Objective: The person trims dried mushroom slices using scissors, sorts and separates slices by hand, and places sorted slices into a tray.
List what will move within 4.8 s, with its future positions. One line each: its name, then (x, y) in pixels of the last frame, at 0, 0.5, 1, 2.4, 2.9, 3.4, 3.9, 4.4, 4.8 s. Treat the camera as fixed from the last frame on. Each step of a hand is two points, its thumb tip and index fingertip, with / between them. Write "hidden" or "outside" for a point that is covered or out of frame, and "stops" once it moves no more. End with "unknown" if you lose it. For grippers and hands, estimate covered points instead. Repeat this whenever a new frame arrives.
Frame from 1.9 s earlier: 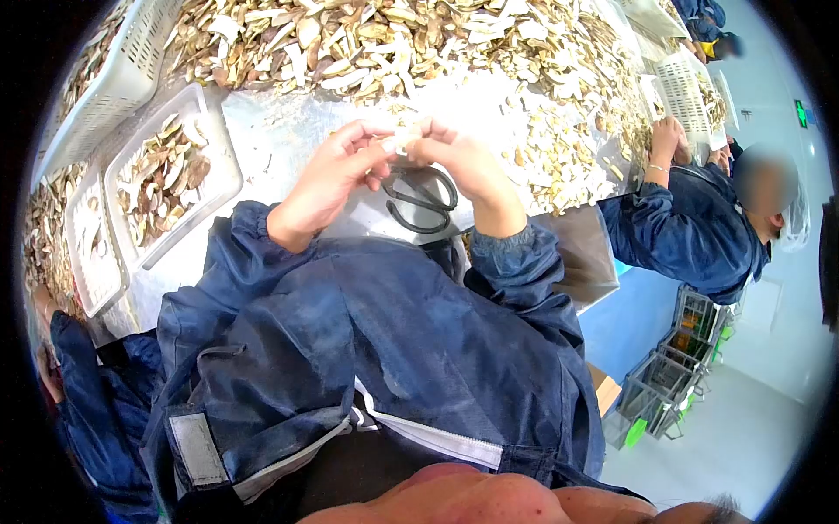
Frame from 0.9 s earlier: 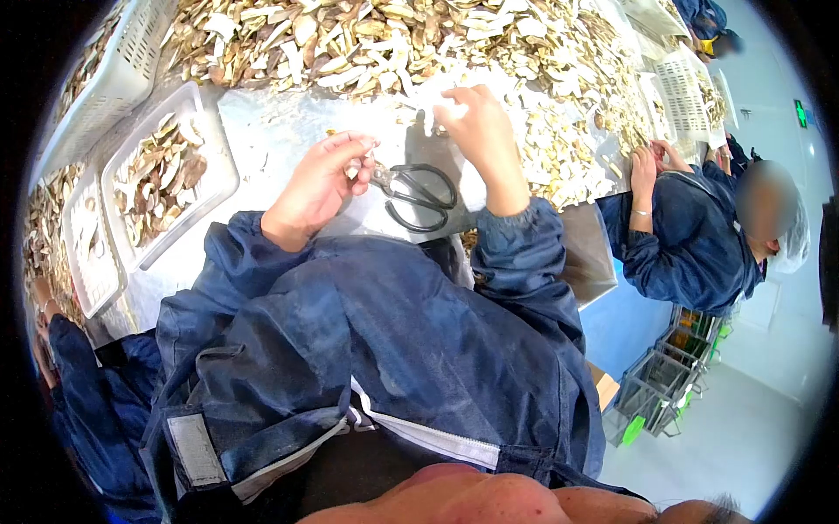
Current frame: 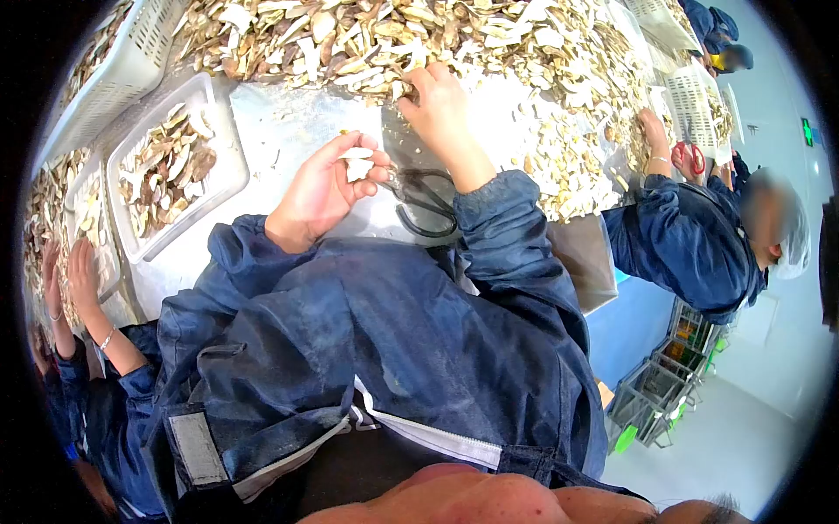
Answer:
handful of dried mushroom slices: (357, 164) (358, 161) (362, 174) (351, 170) (356, 174) (353, 179) (331, 167) (353, 175) (345, 181)
left hand: (349, 135)/(371, 144) (360, 136)/(376, 132) (374, 146)/(385, 148) (354, 140)/(375, 138) (369, 149)/(380, 148) (368, 151)/(374, 155) (325, 128)/(337, 147) (349, 135)/(373, 154) (340, 139)/(357, 169)
right hand: (406, 97)/(411, 80) (413, 132)/(409, 144) (388, 154)/(389, 156) (400, 101)/(416, 99) (429, 126)/(425, 123) (422, 123)/(427, 118) (435, 124)/(442, 110) (416, 147)/(414, 135) (401, 151)/(404, 144)

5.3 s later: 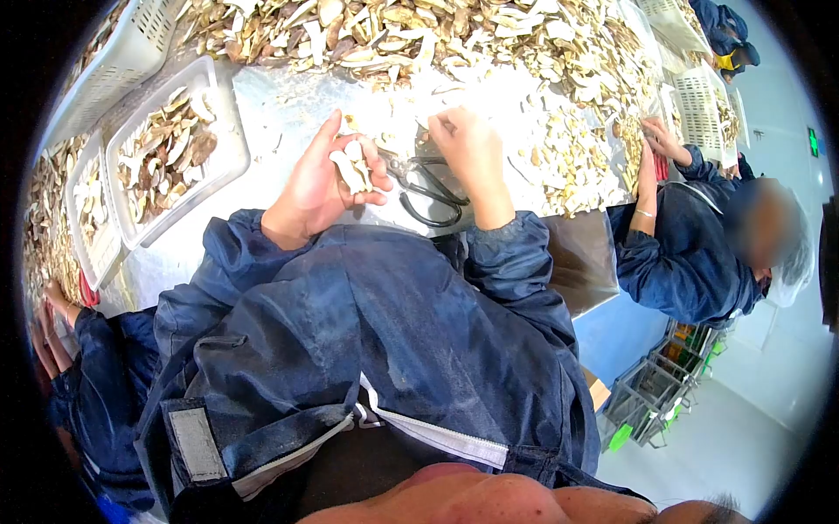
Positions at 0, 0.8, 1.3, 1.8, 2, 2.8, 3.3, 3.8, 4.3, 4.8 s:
handful of dried mushroom slices: (353, 168) (370, 176) (371, 169) (370, 168) (381, 152) (369, 164) (369, 168) (367, 171) (367, 168) (363, 165)
left hand: (340, 114)/(370, 155) (371, 134)/(397, 157) (372, 126)/(398, 142) (368, 130)/(393, 141) (362, 112)/(399, 124) (365, 127)/(390, 134) (376, 132)/(392, 140) (374, 131)/(389, 142) (366, 124)/(387, 138) (357, 125)/(378, 131)
right hand: (435, 122)/(441, 126) (446, 105)/(458, 104) (440, 111)/(438, 114) (447, 100)/(454, 94) (415, 119)/(417, 116) (458, 70)/(462, 59) (473, 83)/(469, 83) (481, 90)/(491, 88) (467, 91)/(473, 92) (452, 121)/(458, 111)

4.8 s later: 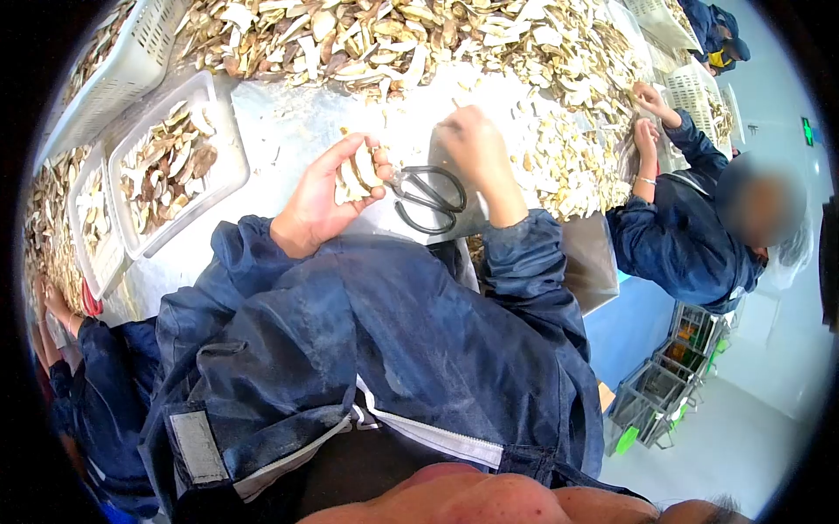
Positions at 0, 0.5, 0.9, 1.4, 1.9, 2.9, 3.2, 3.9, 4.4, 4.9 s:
left hand: (352, 136)/(372, 142) (352, 141)/(367, 149) (355, 135)/(376, 145) (350, 140)/(373, 145) (367, 146)/(373, 150) (339, 132)/(370, 141) (345, 133)/(377, 144) (350, 140)/(382, 145) (356, 149)/(383, 156) (354, 144)/(379, 154)
right hand: (444, 130)/(449, 120) (419, 86)/(433, 65) (449, 111)/(447, 103) (430, 85)/(446, 80) (456, 106)/(466, 103) (407, 110)/(421, 104) (429, 117)/(430, 124) (421, 132)/(435, 120) (421, 134)/(430, 134) (385, 114)/(388, 103)

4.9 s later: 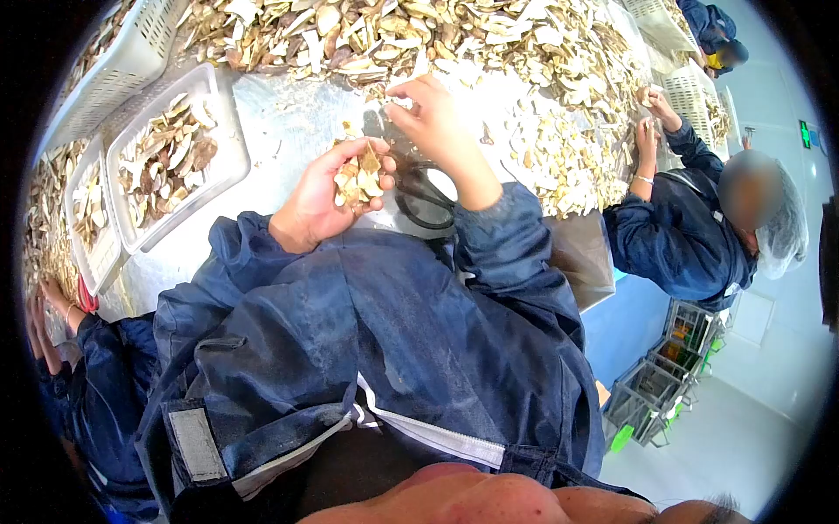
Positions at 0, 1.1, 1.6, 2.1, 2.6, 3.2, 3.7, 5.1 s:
right hand: (389, 109)/(392, 98) (421, 111)/(416, 112) (432, 81)/(444, 76) (466, 75)/(472, 75) (426, 97)/(432, 95) (409, 119)/(402, 107) (426, 70)/(429, 72) (426, 100)/(422, 101)

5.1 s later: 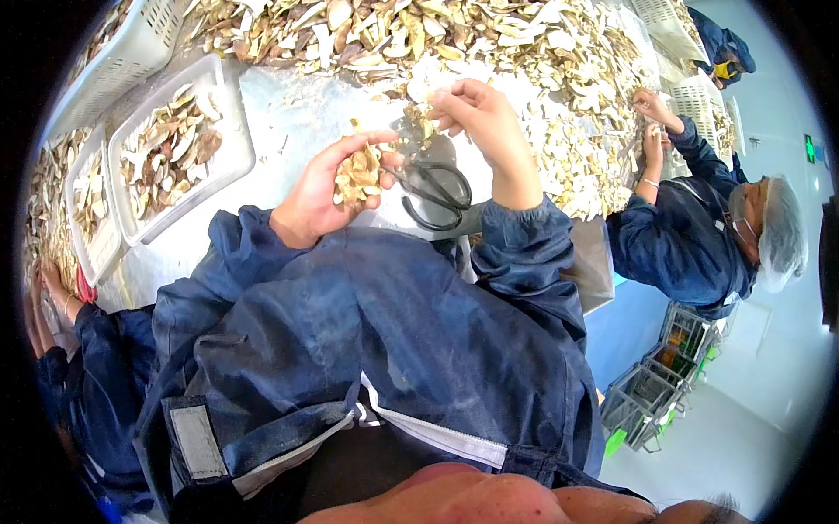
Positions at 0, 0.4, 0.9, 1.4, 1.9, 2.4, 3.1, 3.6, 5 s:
right hand: (437, 100)/(432, 101) (410, 95)/(423, 86) (439, 99)/(433, 92) (397, 102)/(400, 89) (423, 105)/(419, 100) (412, 117)/(420, 108) (423, 118)/(418, 107) (450, 130)/(457, 127) (430, 75)/(433, 60)

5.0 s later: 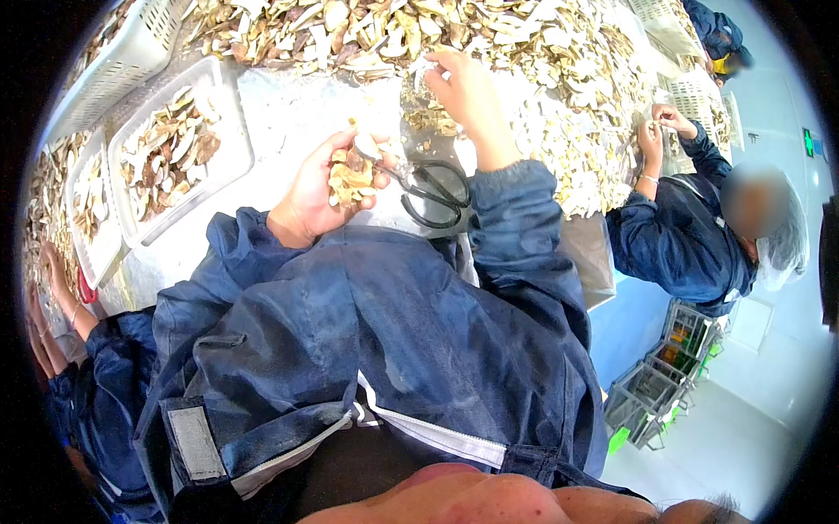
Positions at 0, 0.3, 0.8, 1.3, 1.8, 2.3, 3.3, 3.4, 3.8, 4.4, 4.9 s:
handful of dried mushroom slices: (351, 176) (347, 173) (349, 173) (348, 166) (222, 174) (91, 215) hidden hidden hidden hidden hidden
yellowish dried mushroom slice: hidden hidden hidden hidden hidden hidden hidden hidden (445, 52) (433, 95) (349, 196)
left hand: (348, 129)/(385, 138) (343, 126)/(382, 134) (344, 127)/(384, 134) (331, 126)/(369, 125) (192, 147)/(225, 125) (70, 223)/(78, 192) (90, 201)/(102, 165) (89, 198)/(102, 157) (152, 145)/(180, 120) (319, 138)/(336, 129) (373, 167)/(389, 163)
right hand: (427, 73)/(430, 58) (431, 86)/(434, 79) (420, 93)/(425, 84) (359, 154)/(361, 131) (370, 144)/(372, 143) (358, 159)/(359, 160) (450, 114)/(451, 105) (480, 115)/(483, 108) (453, 60)/(458, 45) (442, 103)/(447, 88) (483, 112)/(484, 105)

